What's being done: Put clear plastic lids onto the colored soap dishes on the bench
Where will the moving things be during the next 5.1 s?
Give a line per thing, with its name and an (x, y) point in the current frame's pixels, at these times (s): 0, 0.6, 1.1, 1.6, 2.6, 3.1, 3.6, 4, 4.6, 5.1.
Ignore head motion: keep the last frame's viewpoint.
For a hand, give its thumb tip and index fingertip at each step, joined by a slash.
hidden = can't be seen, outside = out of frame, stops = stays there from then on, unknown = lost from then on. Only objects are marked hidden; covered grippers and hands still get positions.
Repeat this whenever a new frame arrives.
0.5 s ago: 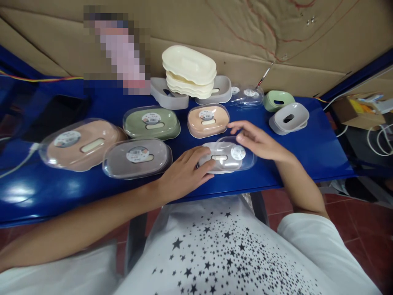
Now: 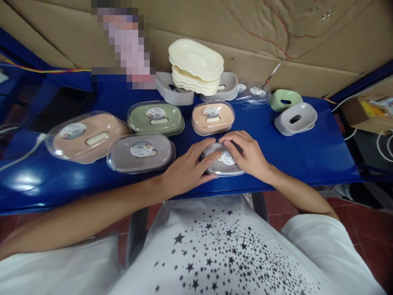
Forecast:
gray soap dish: (223, 161) (221, 157) (221, 156) (223, 158) (226, 139) (231, 137) stops
clear plastic lid with sticker: (225, 158) (222, 154) (222, 153) (223, 155) (226, 137) (231, 134) stops
peach soap dish with clear lid: (212, 117) (212, 117) (212, 117) (217, 119) (255, 113) stops
cream soap dish base: (196, 57) (196, 57) (196, 57) (196, 57) (196, 57) (194, 57) (214, 159) (210, 172) hidden hidden
gray soap dish: (297, 117) (297, 117) (297, 117) (297, 117) (297, 117) (297, 117) (297, 117) (298, 118) (214, 166) (214, 165)
left hand: (216, 175)/(222, 153) (217, 172)/(219, 147) (216, 170)/(217, 144) (213, 171)/(218, 151) (204, 157)/(220, 142) (214, 172)/(220, 164) (202, 184)/(215, 179) (201, 188)/(210, 183) (202, 187)/(209, 165) (203, 186)/(209, 168)
right hand: (226, 143)/(219, 144) (224, 154)/(213, 142) (224, 176)/(212, 139) (234, 138)/(231, 118) (227, 153)/(219, 135) (206, 87)/(201, 68) (231, 183)/(227, 179) (290, 137)/(287, 123) (206, 192)/(192, 182) (215, 191)/(198, 187)

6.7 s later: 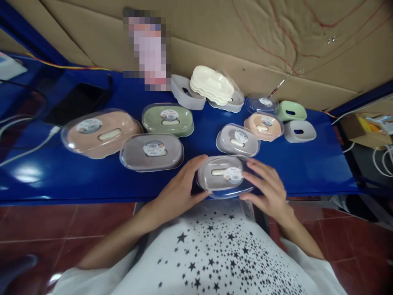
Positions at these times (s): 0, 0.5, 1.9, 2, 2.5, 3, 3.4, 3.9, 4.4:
gray soap dish: (220, 174) (220, 173) (233, 146) stops
clear plastic lid with sticker: (228, 177) (222, 171) (234, 143) stops
gray soap dish: (187, 93) (187, 93) (213, 172) (211, 176) (216, 175) (215, 175) (209, 171) (221, 175) (223, 180)
cream soap dish base: (212, 84) (212, 84) (212, 84) (212, 84) (212, 84) (196, 90) (269, 170) (225, 193) (224, 180)
clear plastic lid with sticker: (221, 81) (221, 81) (221, 81) (221, 81) (228, 92) stops
left hand: (210, 191)/(207, 157) (209, 190)/(210, 159) (201, 196)/(204, 182) (206, 193)/(217, 179) (205, 191)/(213, 178) (205, 189)/(211, 173) (198, 186)/(200, 174) (211, 192)/(213, 177) (209, 197)/(216, 180)
right hand: (239, 194)/(243, 172) (230, 189)/(231, 171) (239, 190)/(231, 183) (239, 192)/(225, 191) (227, 104)/(228, 80) (208, 102)/(207, 99) (280, 195)/(278, 187) (234, 196)/(235, 193) (244, 191)/(239, 176)

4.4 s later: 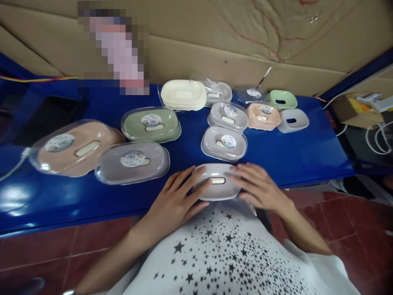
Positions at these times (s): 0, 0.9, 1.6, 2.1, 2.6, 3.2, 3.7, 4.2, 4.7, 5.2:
gray soap dish: (224, 143) (224, 143) (224, 143) (224, 143) (224, 143) (248, 146) (262, 144) (265, 134) (258, 142) (257, 142)
clear plastic lid with sticker: (225, 141) (225, 141) (225, 141) (225, 141) (225, 141) (250, 143) (263, 141) (266, 130) (258, 139) (258, 140)
gray soap dish: (217, 181) (213, 180) (210, 181) (206, 180) (205, 182) (209, 177) (214, 156) (219, 146) stops
clear plastic lid with sticker: (209, 87) (209, 87) (212, 89) (218, 178) (211, 177) (212, 172) (216, 151) (221, 141) stops
left hand: (205, 200)/(211, 182) (202, 198)/(204, 185) (202, 199)/(204, 186) (203, 199)/(191, 164) (205, 203)/(201, 168) (203, 193)/(199, 166) (207, 170)/(205, 147) (206, 156)/(215, 143) stops
right hand: (240, 189)/(233, 175) (231, 107)/(225, 85) (216, 98)/(219, 86) (234, 197)/(231, 178) (223, 199)/(213, 179) (250, 167)/(245, 151) (264, 156)/(265, 137) (269, 133)/(267, 121) (253, 156)/(255, 136) (256, 161)/(259, 143)

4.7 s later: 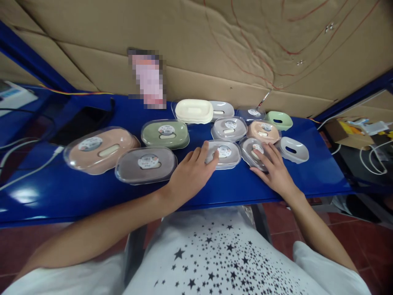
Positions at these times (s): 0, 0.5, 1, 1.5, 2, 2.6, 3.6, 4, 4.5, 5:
right hand: (252, 167)/(253, 149) (254, 172)/(257, 155) (257, 169)/(258, 152) (259, 165)/(255, 150) (261, 168)/(260, 153) (252, 168)/(261, 150) (254, 168)/(260, 148) stops

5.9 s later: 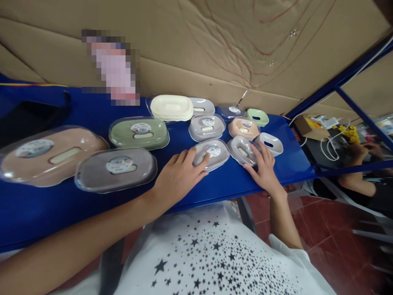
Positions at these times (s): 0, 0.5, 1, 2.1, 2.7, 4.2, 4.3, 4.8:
gray soap dish: (243, 152) (258, 148) stops
clear plastic lid with sticker: (244, 149) (260, 146) stops
gray soap dish: (211, 155) (226, 149) hidden (230, 147) stops
clear plastic lid with sticker: (212, 152) (227, 145) hidden (231, 144) stops
gray soap dish: (270, 143) (272, 141) (243, 147) (185, 170) (198, 172) (203, 171) stops
cream soap dish base: (172, 107) (172, 107) (172, 107) (219, 160) (207, 186) hidden hidden hidden
left hand: (202, 170)/(207, 156) (217, 159)/(225, 146) (207, 187)/(218, 165) (175, 195)/(186, 185) (195, 190)/(200, 183) (196, 188)/(201, 180) (196, 188)/(200, 181) (196, 187)/(199, 182)
right hand: (245, 165)/(250, 146) (278, 153)/(278, 145) (252, 167)/(250, 158) (222, 184)/(214, 180) (261, 130)/(257, 122) (229, 121)/(226, 104) (227, 119)/(227, 107) (229, 125)/(226, 104)

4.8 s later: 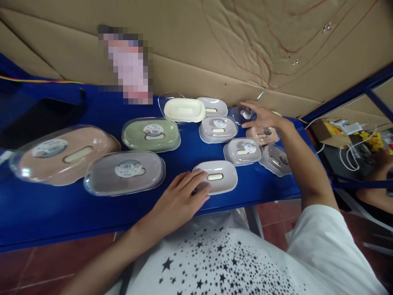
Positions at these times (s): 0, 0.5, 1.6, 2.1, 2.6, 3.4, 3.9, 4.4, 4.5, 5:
gray soap dish: (215, 177) (214, 178) (211, 179) (210, 169) (202, 159) stops
clear plastic lid with sticker: (243, 115) (249, 104) (214, 176) (211, 167) (203, 156) stops
light green soap dish: (272, 119) (272, 119) (272, 119) (269, 116) (231, 186) (219, 188) (217, 188) (221, 185) (219, 185) (222, 187)
cream soap dish base: (184, 110) (184, 110) (184, 110) (184, 110) (184, 110) (184, 109) (241, 124) (225, 204) (222, 203) (222, 187)
left hand: (206, 194)/(209, 188) (205, 194)/(211, 182) (207, 196)/(205, 168) (202, 185)/(200, 161) (211, 214)/(217, 207) (212, 210)/(211, 203) (206, 218)/(207, 204) (211, 212)/(214, 201) (210, 210)/(213, 201) (208, 208)/(212, 204)
right hand: (242, 127)/(239, 105) (242, 124)/(247, 90) (238, 172)/(229, 145) (268, 125)/(263, 120) (246, 203)/(242, 198) (203, 124)/(195, 116) (253, 151)/(250, 140) (234, 201)/(235, 198) (236, 203)/(244, 193) (232, 202)/(229, 189)

